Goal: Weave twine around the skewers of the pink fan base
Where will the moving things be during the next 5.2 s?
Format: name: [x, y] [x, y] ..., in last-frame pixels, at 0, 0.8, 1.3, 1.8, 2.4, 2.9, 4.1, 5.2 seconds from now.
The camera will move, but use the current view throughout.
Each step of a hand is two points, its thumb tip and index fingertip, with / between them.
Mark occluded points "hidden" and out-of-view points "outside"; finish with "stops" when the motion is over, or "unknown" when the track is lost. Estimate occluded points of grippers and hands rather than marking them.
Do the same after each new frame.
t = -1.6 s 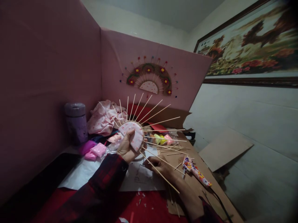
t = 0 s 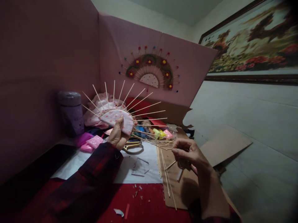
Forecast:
pink semicircular fan base with skewers: [118, 121] [128, 125] [132, 127] [143, 132] [117, 94] [110, 90] [117, 95] [112, 89]
jute twine: [156, 143] [139, 152] [153, 143] [157, 143] [160, 143] [162, 146] [152, 142] [154, 144]
left hand: [125, 117]/[129, 115] [133, 121]/[139, 120] [141, 127]/[142, 124] [151, 131]/[157, 137] [128, 94]/[132, 94] [122, 89]/[125, 88] [131, 95]/[133, 94] [127, 88]/[127, 87]
right hand: [173, 150]/[176, 152] [144, 174]/[144, 176] [157, 148]/[154, 148] [161, 139]/[159, 136] [161, 140]/[158, 141] [172, 133]/[167, 137] [159, 117]/[157, 112] [184, 99]/[174, 100]

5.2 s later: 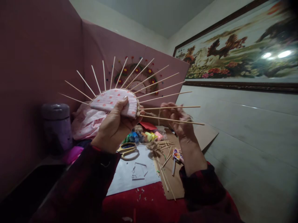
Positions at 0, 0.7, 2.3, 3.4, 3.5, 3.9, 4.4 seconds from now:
pink semicircular fan base with skewers: [115, 102] [124, 108] [129, 114] [147, 123] [148, 125] [141, 120] [128, 114]
left hand: [129, 100]/[129, 100] [136, 108]/[138, 107] [142, 119]/[141, 118] [156, 128]/[158, 131] [158, 130]/[160, 133] [150, 127]/[150, 126] [136, 120]/[133, 119]
right hand: [173, 106]/[165, 107] [151, 131]/[147, 117] [158, 132]/[159, 138] unknown

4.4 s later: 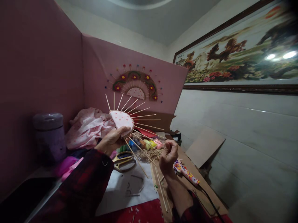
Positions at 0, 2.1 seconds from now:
pink semicircular fan base with skewers: [122, 123] [134, 127]
left hand: [131, 129]/[129, 127] [138, 133]/[140, 133]

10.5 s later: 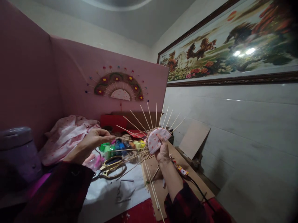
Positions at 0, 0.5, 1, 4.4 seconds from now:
pink semicircular fan base with skewers: [158, 139] [158, 140] hidden [151, 144]
left hand: [117, 137]/[110, 142] [110, 131]/[105, 136] [127, 153]/[120, 156] [140, 148]/[140, 146]
right hand: [161, 133]/[157, 132] [169, 151]/[162, 147] unknown

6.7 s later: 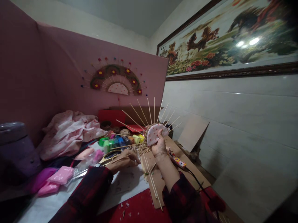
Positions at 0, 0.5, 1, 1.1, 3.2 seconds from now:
left hand: [137, 165]/[140, 164] [133, 157]/[134, 159] [118, 137]/[113, 143] [117, 135]/[113, 141] [148, 171]/[148, 176]

